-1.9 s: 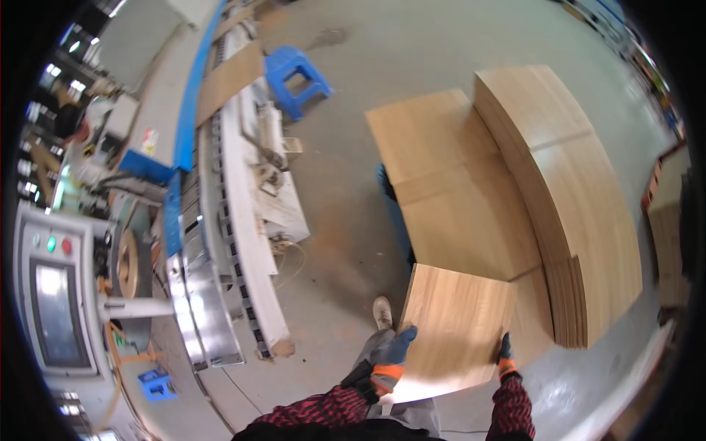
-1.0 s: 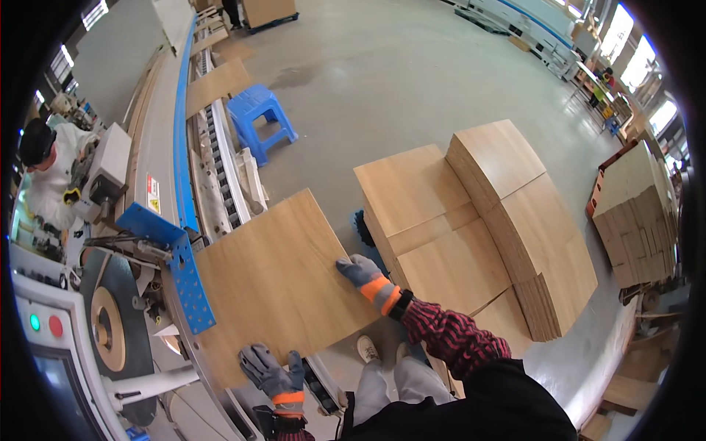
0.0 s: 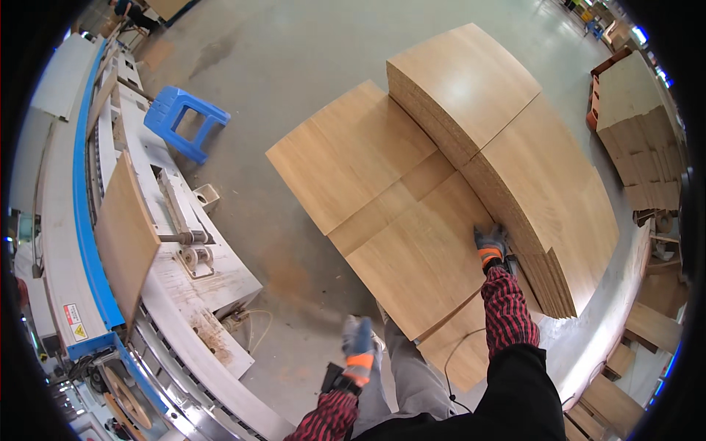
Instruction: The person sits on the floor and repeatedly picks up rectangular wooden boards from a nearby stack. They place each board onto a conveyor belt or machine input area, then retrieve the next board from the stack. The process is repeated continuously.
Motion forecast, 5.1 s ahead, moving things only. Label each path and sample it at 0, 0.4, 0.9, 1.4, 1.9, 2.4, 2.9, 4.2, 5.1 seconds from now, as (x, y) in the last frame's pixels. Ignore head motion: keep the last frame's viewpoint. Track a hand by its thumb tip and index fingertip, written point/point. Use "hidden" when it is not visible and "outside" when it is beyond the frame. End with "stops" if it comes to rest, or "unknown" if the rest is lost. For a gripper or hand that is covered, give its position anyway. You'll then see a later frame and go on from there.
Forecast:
wooden board: (425, 256) (411, 268) (293, 375) (208, 393) (198, 349) (179, 281) (97, 126) stops
wooden board: (466, 83) (466, 83) (466, 83) (466, 83) (466, 83) (466, 83) (466, 83) (470, 78) (310, 293)
left hand: (363, 322)/(355, 320) (362, 314)/(364, 317) (269, 427)/(273, 428) (282, 436)/(250, 436) (252, 411)/(219, 413) (195, 359)/(168, 362) (150, 358)/(136, 352) (409, 176)/(405, 165) (305, 355)/(296, 346)
right hand: (479, 227)/(500, 223) (464, 244)/(481, 241) (397, 287)/(396, 287) (289, 344)/(291, 342) (234, 307)/(248, 307) (208, 231)/(214, 241) unknown

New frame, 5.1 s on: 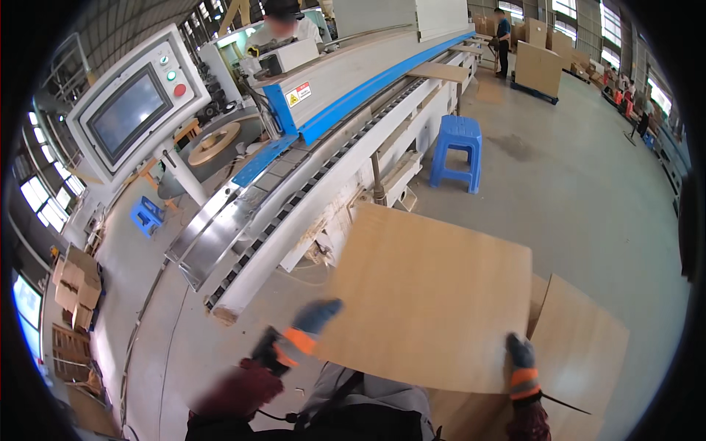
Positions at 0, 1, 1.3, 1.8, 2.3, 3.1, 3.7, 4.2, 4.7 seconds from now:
wooden board: (432, 298) (319, 197) (326, 171) (450, 76) stops
wooden board: (579, 342) (579, 342) (594, 342) (574, 348) (514, 315) (276, 236) (310, 196) (359, 153) (424, 84)
wooden board: hidden hidden hidden hidden (587, 356) (587, 356) (587, 356) (587, 356) (579, 370)
left hand: (338, 314)/(343, 306) (284, 219)/(275, 205) (302, 186)/(294, 176) (507, 330)/(502, 331) (437, 329)/(442, 324) (263, 272)/(249, 257) (326, 248)/(305, 223) (383, 197)/(366, 176) (476, 285)/(474, 263)
right hand: (512, 336)/(507, 342) (360, 220)/(361, 227) (552, 301)/(560, 287) (601, 362)/(605, 375) (563, 330)/(557, 337) (382, 250)/(381, 239) (371, 218)/(374, 215) (391, 160)/(391, 165) (601, 389)/(608, 391)

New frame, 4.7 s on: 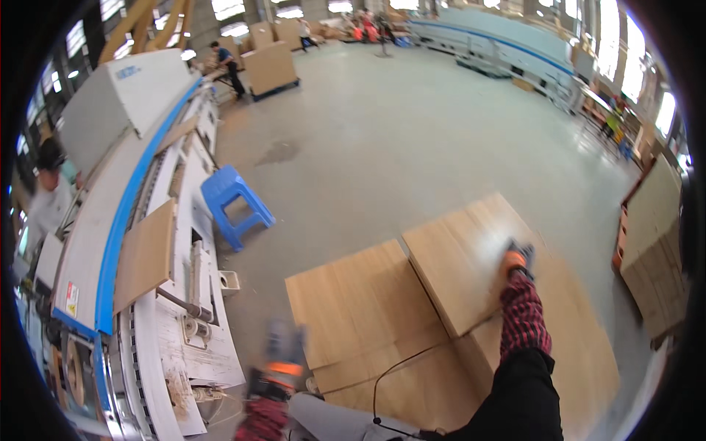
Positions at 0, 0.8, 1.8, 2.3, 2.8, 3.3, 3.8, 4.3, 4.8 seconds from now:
wooden board: (469, 259) (375, 299) (142, 434) (138, 341) (115, 239) stops
wooden board: (563, 331) (563, 331) (563, 331) (563, 331) (563, 331) (509, 342) (475, 361) (466, 321) (185, 378)
left hand: (297, 332)/(278, 319) (329, 349)/(330, 343) outside (129, 386)/(124, 375) (206, 340)/(197, 333) (470, 377)/(459, 377) (442, 427)/(445, 413) (452, 404)/(454, 399) (158, 404)/(160, 398)
right hand: (506, 245)/(514, 238) (448, 266)/(454, 274) (181, 420)/(183, 418) (190, 373)/(192, 381) (599, 285)/(592, 289) (560, 290)/(565, 300) (529, 303)/(540, 302) (491, 248)/(478, 256) (331, 258)/(310, 247)

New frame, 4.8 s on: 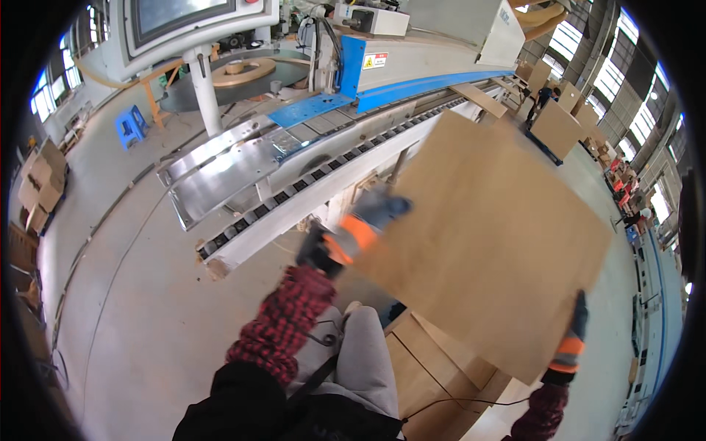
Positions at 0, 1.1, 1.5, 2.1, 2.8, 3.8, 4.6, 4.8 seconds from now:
wooden board: (485, 243) (412, 160) (534, 172) (534, 172) (534, 172) (534, 172) hidden hidden
wooden board: hidden outside outside outside outside outside (485, 439) (482, 385)
left hand: (407, 206)/(400, 204) (368, 179)/(370, 175) (419, 248)/(425, 241) outside (466, 401)/(442, 409) outside (451, 434)/(453, 432) (433, 377)/(441, 374)
right hand: (579, 307)/(575, 292) (435, 179)/(426, 183) (541, 378)/(532, 379) outside outside unknown

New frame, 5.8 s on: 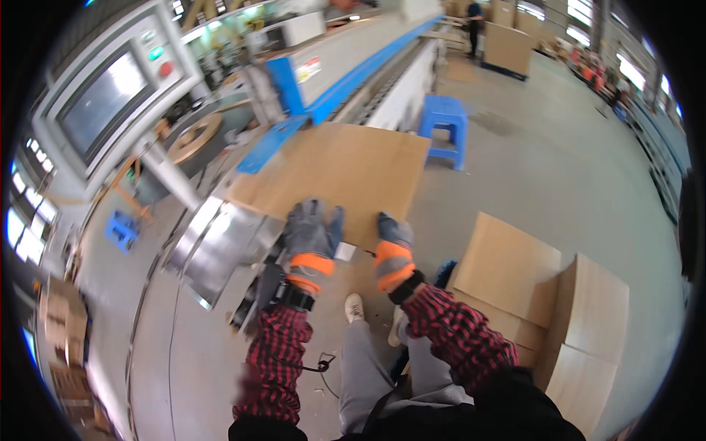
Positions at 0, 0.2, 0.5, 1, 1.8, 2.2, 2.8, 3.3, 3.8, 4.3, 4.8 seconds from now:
wooden board: (331, 176) (372, 152) (435, 142) (440, 58) (440, 58) (440, 58) (440, 58) (440, 58) hidden hidden hidden
wooden board: (579, 391) (579, 391) (579, 391) (582, 387) (552, 385) (524, 286) (318, 250) (340, 172) (434, 87) stops
wooden board: hidden hidden hidden hidden hidden (575, 383) (575, 383) (575, 383) (575, 383) (584, 379) (453, 314)
left hand: (331, 217)/(319, 210) (341, 190)/(334, 182) (382, 197)/(370, 181) (542, 391)/(528, 392) (530, 376)/(533, 373) (447, 311)/(453, 298) (314, 283)/(294, 263) (329, 207)/(323, 201) (512, 326)/(513, 319) (566, 362)/(574, 354) (363, 267)/(368, 250)
right hand: (380, 219)/(378, 222) (392, 189)/(387, 189) (514, 299)/(511, 307) (562, 418)/(558, 421) (577, 402)/(574, 404) (595, 293)/(591, 291) (403, 252)/(398, 252) (388, 185)/(383, 193) (428, 377)/(421, 377) (460, 390)/(448, 385) (533, 361)/(522, 345)

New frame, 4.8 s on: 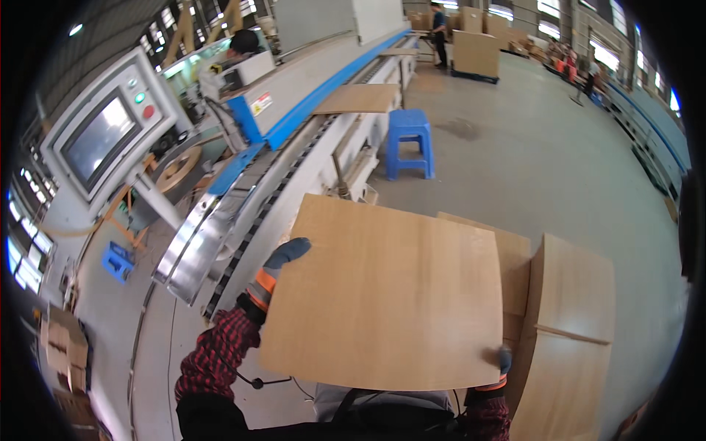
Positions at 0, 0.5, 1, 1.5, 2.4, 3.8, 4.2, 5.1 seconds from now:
wooden board: (386, 295) (273, 242) (293, 193) (372, 88) (372, 88) (372, 88) (372, 88) hidden
wooden board: (576, 287) (576, 287) (576, 287) (576, 287) (557, 288) (269, 219) (301, 175) (352, 118)
wooden board: hidden hidden hidden hidden (544, 284) (544, 284) (544, 284) (519, 282)
left hand: (304, 259)/(309, 246) (264, 281)/(251, 269) (263, 218)/(260, 214) (422, 239)/(416, 224) (504, 298)/(496, 289) (258, 255)/(255, 250) (284, 197)/(282, 197) (460, 284)/(461, 287)
right hand: (498, 346)/(484, 331) (322, 278)/(319, 270) (323, 212)/(318, 213) (458, 287)/(456, 297) (583, 336)/(589, 345) (311, 239)/(308, 241) (341, 191)/(335, 196) (562, 340)/(563, 346)

